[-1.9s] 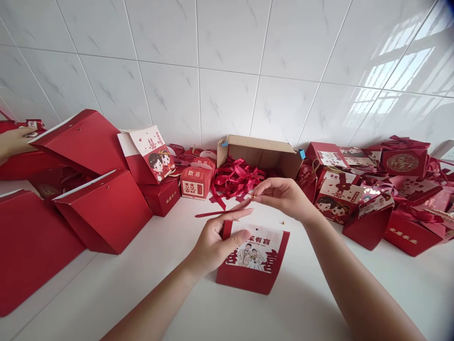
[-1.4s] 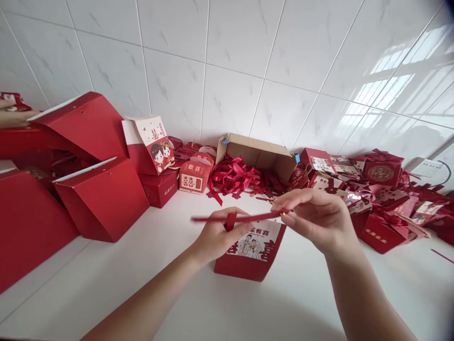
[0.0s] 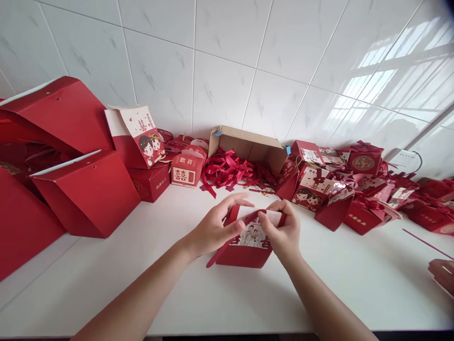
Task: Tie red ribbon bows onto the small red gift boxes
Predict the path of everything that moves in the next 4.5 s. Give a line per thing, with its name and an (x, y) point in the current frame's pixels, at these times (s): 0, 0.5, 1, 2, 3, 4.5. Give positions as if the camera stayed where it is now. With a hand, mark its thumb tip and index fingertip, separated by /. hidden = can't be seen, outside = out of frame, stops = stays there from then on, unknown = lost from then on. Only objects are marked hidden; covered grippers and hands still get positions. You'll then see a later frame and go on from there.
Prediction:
red gift box with wedding couple picture: (248, 241) (261, 227) (257, 234) (258, 235) (253, 236) (248, 239)
red ribbon handle strap: (231, 237) (244, 201) (241, 248) (246, 271) (246, 278) (244, 273)
left hand: (246, 222)/(251, 202) (236, 195)/(233, 194) (246, 236)/(269, 231) (250, 260)/(267, 262) (249, 257)/(264, 253) (242, 253)/(255, 261)
right hand: (259, 213)/(271, 218) (274, 218)/(288, 223) (266, 255)/(282, 260) (268, 260)/(285, 268) (263, 265)/(283, 275) (263, 261)/(280, 269)

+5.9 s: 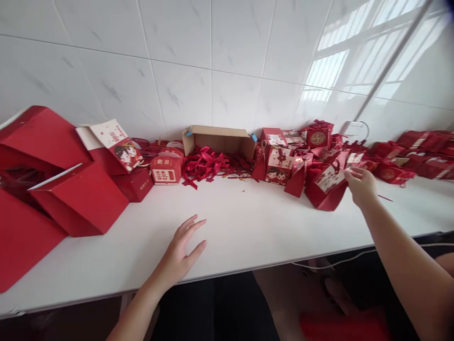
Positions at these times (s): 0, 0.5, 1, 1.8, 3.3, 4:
plain red gift box: (83, 199) (83, 199) (101, 207) (206, 202) (205, 208) (204, 208)
right hand: (353, 170)/(346, 168) (288, 169)/(294, 155) (231, 203)/(230, 189) (220, 183)/(220, 182) (234, 175)/(232, 175) (231, 173)/(228, 174)

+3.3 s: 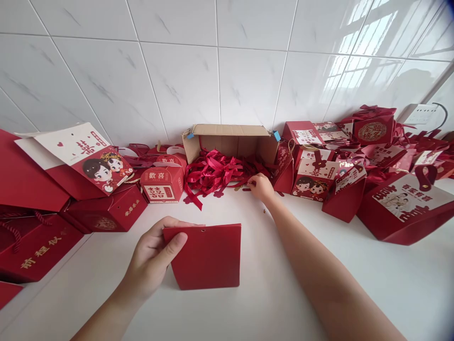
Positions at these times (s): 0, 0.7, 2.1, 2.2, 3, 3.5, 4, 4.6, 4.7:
plain red gift box: (206, 256) (206, 254) (203, 253) (203, 253) (213, 263) stops
red handle strap with bunny ears: hidden hidden (248, 188) (249, 187) (181, 206) (167, 222) (171, 236) stops
left hand: (186, 234)/(189, 232) (186, 234)/(187, 230) (183, 230)/(179, 224) (182, 232)/(180, 225) (176, 217)/(171, 205) (167, 209)/(171, 209) (169, 210)/(175, 208) (168, 213)/(175, 212) (170, 214)/(176, 214)
right hand: (250, 184)/(247, 184) (245, 183)/(242, 184) (250, 179)/(250, 178) (251, 176)/(251, 176) (200, 190)/(199, 188) (181, 209)/(184, 211) (178, 215)/(180, 215) (176, 217)/(178, 216) (175, 217)/(179, 211)

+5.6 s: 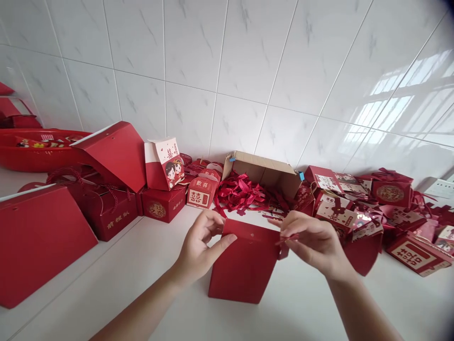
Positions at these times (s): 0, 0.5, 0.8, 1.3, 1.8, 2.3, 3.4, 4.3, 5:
plain red gift box: (243, 262) (241, 269) (240, 269) (240, 265) (241, 264) (251, 266) (258, 309) (268, 316) (271, 305)
red handle strap with bunny ears: (283, 246) (264, 266) (254, 263) (257, 264) (247, 255) (263, 245) (274, 296) (276, 314) (274, 335)
left hand: (232, 234)/(222, 224) (234, 236)/(238, 238) (234, 235)/(236, 238) (232, 234)/(232, 239) (234, 240)/(234, 241) (242, 254)/(237, 239) (277, 289)/(288, 297) (282, 305)/(291, 317) (276, 325)/outside
right hand: (289, 241)/(288, 238) (263, 254)/(257, 255) (262, 251)/(253, 250) (264, 254)/(255, 253) (254, 239)/(253, 232) (264, 246)/(268, 239) (290, 317)/(307, 335) (300, 334)/(310, 339) (297, 333)/(307, 333)

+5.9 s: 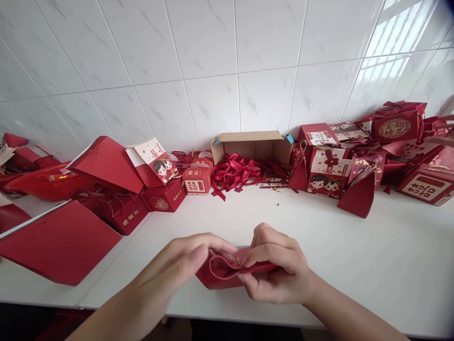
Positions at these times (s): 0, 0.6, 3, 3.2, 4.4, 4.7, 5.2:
plain red gift box: (234, 269) (238, 257) (415, 226) stops
red handle strap with bunny ears: (223, 268) (219, 273) hidden hidden (432, 178) (432, 178) hidden
plain red gift box: (108, 164) (108, 164) (197, 204) (222, 212) (219, 214) stops
left hand: (207, 256)/(228, 254) (228, 286)/(244, 266) (190, 194)/(150, 162) (211, 194)/(204, 178) (206, 194)/(206, 191) stops
right hand: (242, 273)/(241, 268) (244, 268)/(244, 263) (242, 206)/(258, 167) (228, 197)/(231, 182) (266, 186)/(261, 183) (259, 187)/(261, 185) (262, 188)/(263, 186)

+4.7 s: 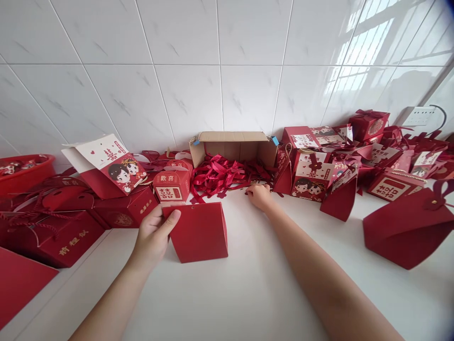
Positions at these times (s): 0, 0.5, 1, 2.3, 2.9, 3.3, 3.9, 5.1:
plain red gift box: (198, 232) (197, 233) (197, 232) (187, 254) stops
red ribbon strap with gold stud: (248, 192) (249, 195) (241, 204) (245, 173) (182, 179) (208, 175) (223, 179) (233, 179)
left hand: (180, 211)/(182, 205) (178, 211)/(180, 206) (178, 213)/(180, 207) (238, 160)/(237, 180) (214, 177)/(170, 196) (214, 177)/(168, 205) (219, 177)/(184, 199) (222, 182)/(229, 201)
right hand: (244, 193)/(247, 190) (247, 194)/(249, 191) (240, 203)/(241, 201) (221, 186)/(223, 184) (239, 180)/(239, 170) (232, 180)/(233, 170) (233, 180)/(227, 173) (238, 197)/(245, 186)

